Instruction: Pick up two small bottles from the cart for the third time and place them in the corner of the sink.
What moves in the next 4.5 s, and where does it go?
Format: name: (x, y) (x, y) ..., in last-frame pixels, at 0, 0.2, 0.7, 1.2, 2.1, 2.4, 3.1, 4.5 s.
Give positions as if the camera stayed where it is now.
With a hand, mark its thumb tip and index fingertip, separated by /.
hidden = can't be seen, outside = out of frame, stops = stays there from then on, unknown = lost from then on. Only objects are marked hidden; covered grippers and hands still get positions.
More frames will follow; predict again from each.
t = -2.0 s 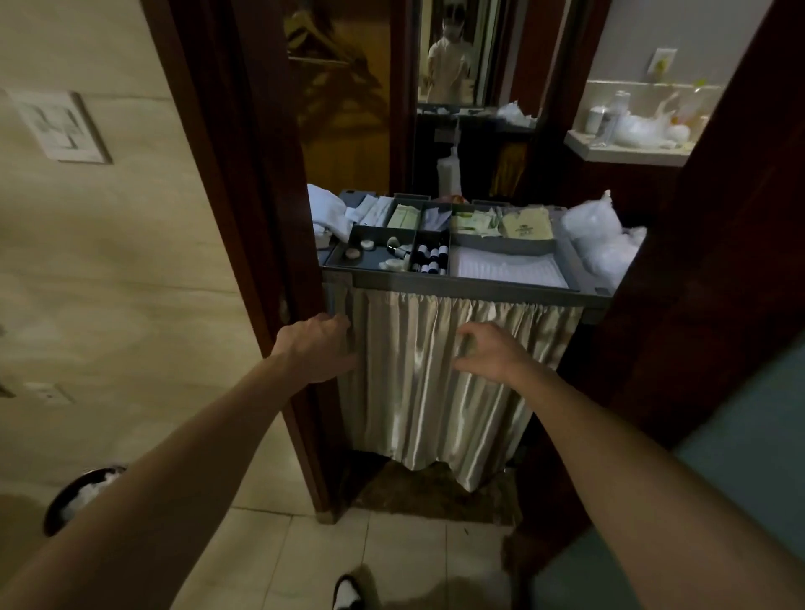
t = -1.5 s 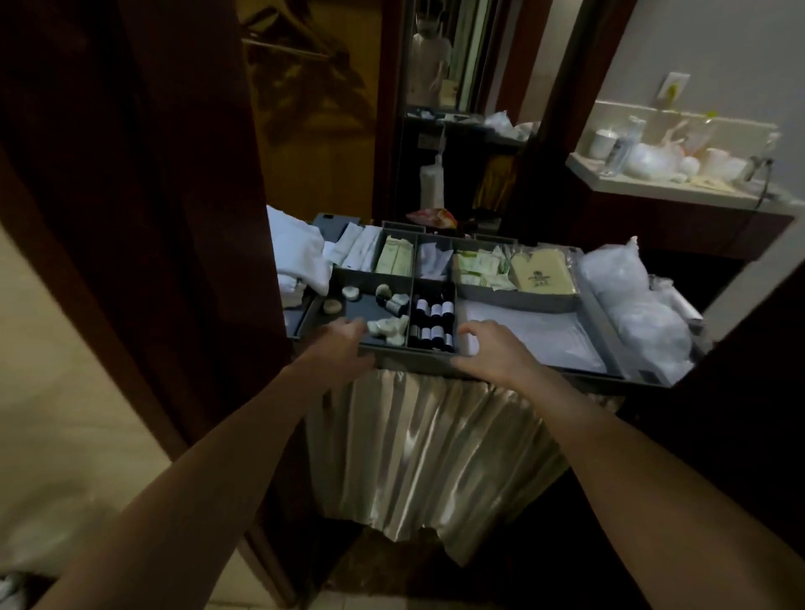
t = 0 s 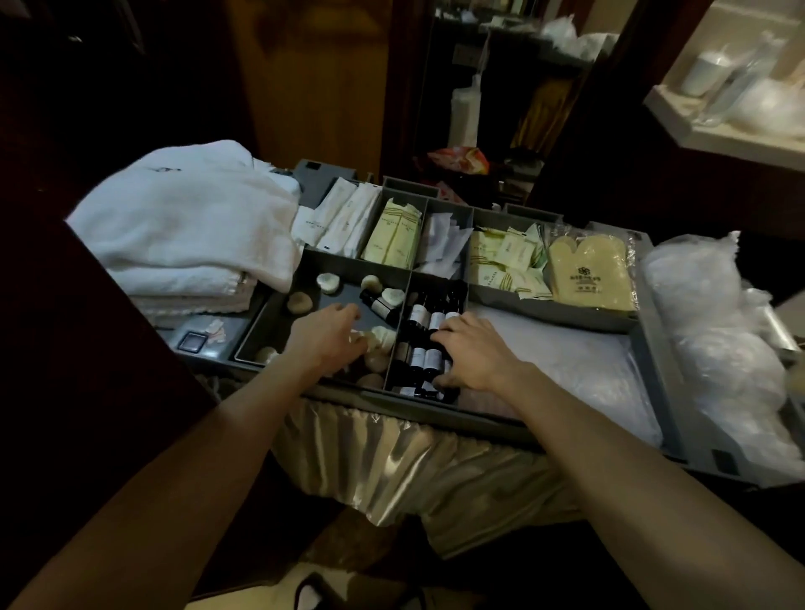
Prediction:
small dark bottle with cream label: (380, 306) (380, 306) (380, 306) (380, 306) (381, 309) (367, 303) (369, 302) (514, 502)
small dark bottle with white label: (433, 360) (433, 360) (433, 360) (424, 353) (437, 309) (429, 306) (423, 308) (545, 520)
left hand: (368, 333)/(360, 311) (364, 331)/(355, 309) (366, 333)/(357, 312) (360, 330)/(354, 309) (379, 312)/(384, 295) (373, 302)/(362, 292) (378, 306)/(351, 319) (503, 539)/(499, 521)
right hand: (432, 381)/(430, 334) (435, 377)/(428, 334) (410, 371)/(425, 344) (425, 361)/(432, 318) (435, 315)/(445, 310) (429, 310)/(438, 307) (425, 311)/(432, 310) (520, 558)/(527, 539)

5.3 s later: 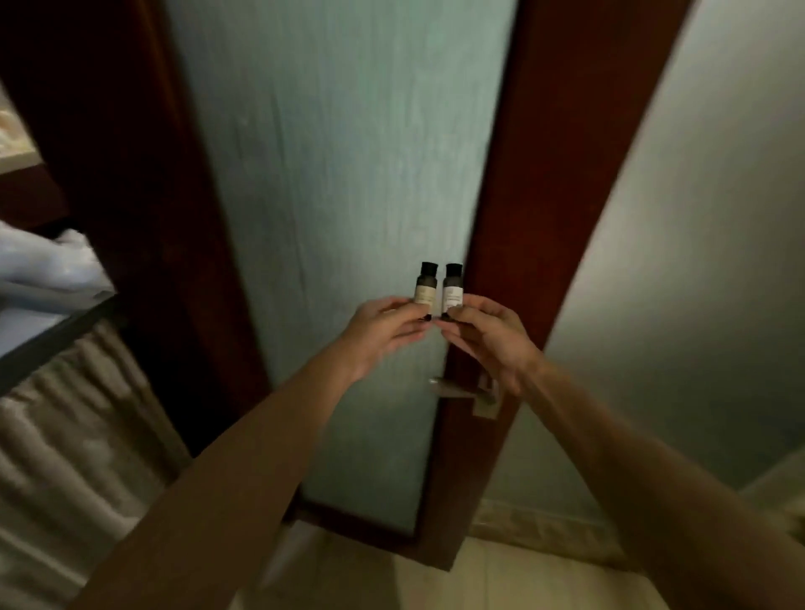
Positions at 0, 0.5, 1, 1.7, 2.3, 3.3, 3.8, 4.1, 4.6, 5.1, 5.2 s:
small dark bottle with cream label: (426, 291) (720, 346) outside outside outside outside outside outside outside outside outside
small dark bottle with white label: (453, 291) (770, 363) outside outside outside outside outside outside outside outside outside
left hand: (427, 311)/(426, 307) (710, 371)/(698, 360) outside outside outside outside outside outside outside stops
right hand: (448, 315)/(444, 303) (768, 385)/(748, 377) outside outside outside outside outside outside outside outside outside

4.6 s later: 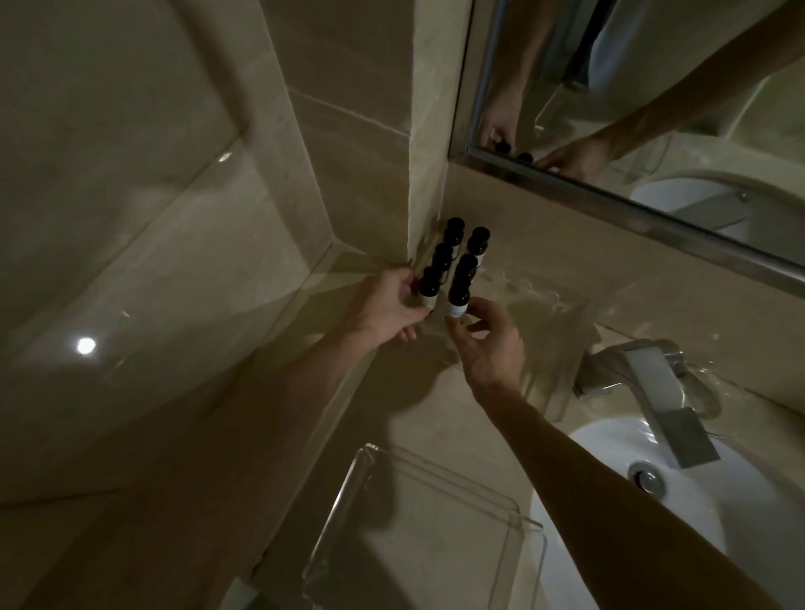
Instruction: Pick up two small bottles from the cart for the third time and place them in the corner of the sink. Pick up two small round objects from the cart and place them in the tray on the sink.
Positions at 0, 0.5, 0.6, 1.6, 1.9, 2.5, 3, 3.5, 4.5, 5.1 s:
left hand: (428, 310)/(424, 294) (429, 304)/(426, 287) (430, 304)/(427, 288) (428, 304)/(424, 285) (427, 306)/(424, 288) (414, 341)/(404, 310) (534, 474)/(539, 386) unknown
right hand: (452, 315)/(463, 301) (447, 312)/(461, 298) (445, 311)/(460, 298) (443, 308)/(459, 300) (444, 308)/(460, 300) (460, 346)/(478, 330) (601, 486)/(625, 461) unknown

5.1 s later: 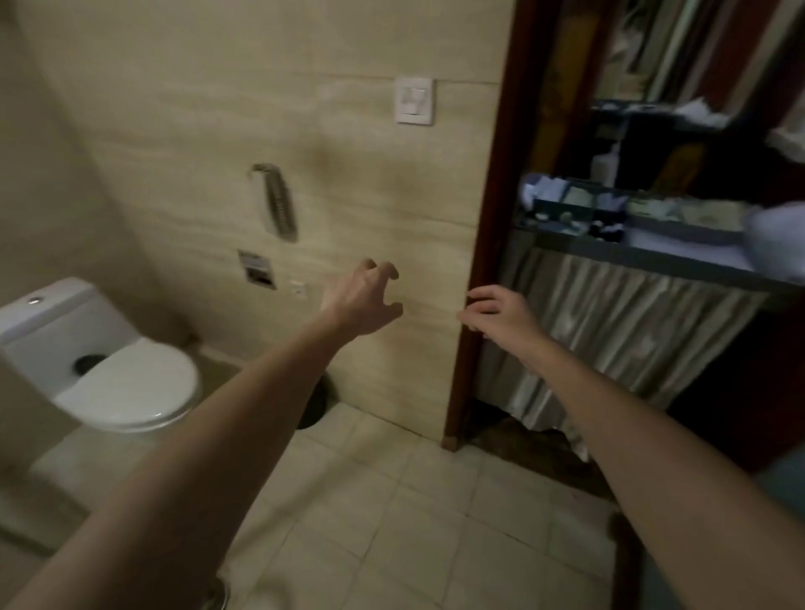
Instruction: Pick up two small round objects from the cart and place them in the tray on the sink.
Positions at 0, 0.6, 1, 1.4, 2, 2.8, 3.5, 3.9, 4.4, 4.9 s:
small round wrapped soap: hidden hidden hidden (561, 235) (561, 235) (561, 235) (561, 235) (562, 234) (559, 229) (558, 211)
small round wrapped soap: hidden hidden hidden (582, 232) (582, 232) (580, 229) (584, 205) stops
left hand: (402, 306)/(394, 273) (559, 254)/(555, 235) (572, 257)/(568, 248) (566, 231)/(566, 228) (562, 218)/(555, 215) (549, 214)/(543, 210) (558, 230)/(553, 229) (564, 232)/(557, 233) (562, 229)/(554, 228) (563, 210)/(556, 215)
right hand: (455, 313)/(464, 295) (603, 268)/(608, 261) (620, 268)/(623, 261) (605, 234)/(607, 231) (599, 220)/(597, 216) (581, 230)/(586, 227) (582, 205)/(582, 203) (589, 210)/(590, 206) stops

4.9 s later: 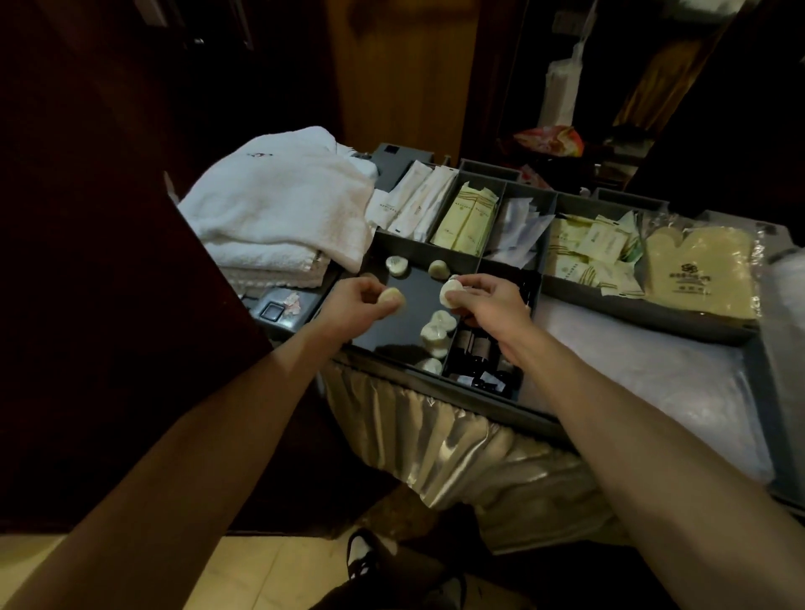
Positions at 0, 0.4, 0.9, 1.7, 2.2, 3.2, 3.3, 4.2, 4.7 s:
small round wrapped soap: (390, 299) (426, 332) outside hidden hidden hidden hidden hidden hidden
small round wrapped soap: (452, 294) (489, 339) outside hidden hidden hidden hidden hidden hidden
left hand: (401, 298)/(392, 302) (434, 334)/(420, 326) outside/(578, 586) unknown
right hand: (449, 297)/(451, 285) (486, 342)/(490, 326) outside unknown

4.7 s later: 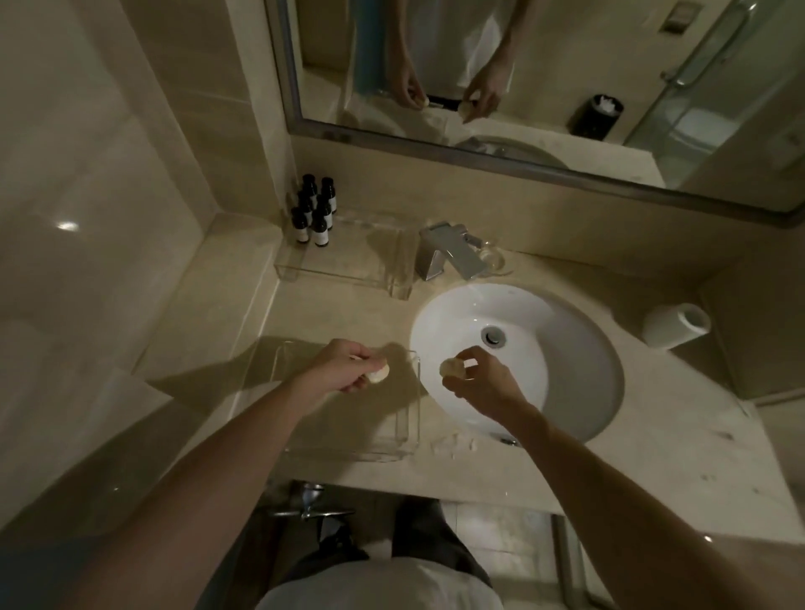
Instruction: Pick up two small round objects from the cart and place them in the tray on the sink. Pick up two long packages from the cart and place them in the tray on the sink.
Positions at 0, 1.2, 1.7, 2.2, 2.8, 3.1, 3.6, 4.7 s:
small round wrapped soap: (376, 370) (371, 402) (394, 394) (403, 396) (401, 398) (401, 398) hidden hidden
small round wrapped soap: (452, 370) (401, 377) (401, 373) (401, 373) (401, 373) (401, 373) hidden hidden
left hand: (383, 361)/(381, 362) (373, 411)/(364, 398) (392, 398)/(388, 387) (399, 399)/(389, 391) (387, 367)/(384, 367) (423, 354)/(420, 349) (651, 459)/(644, 411) unknown
right hand: (443, 379)/(455, 365) (399, 377)/(410, 361) (421, 371)/(429, 351) (440, 379)/(445, 354) (446, 384)/(454, 358) (485, 395)/(499, 368) (723, 559)/(773, 531) unknown

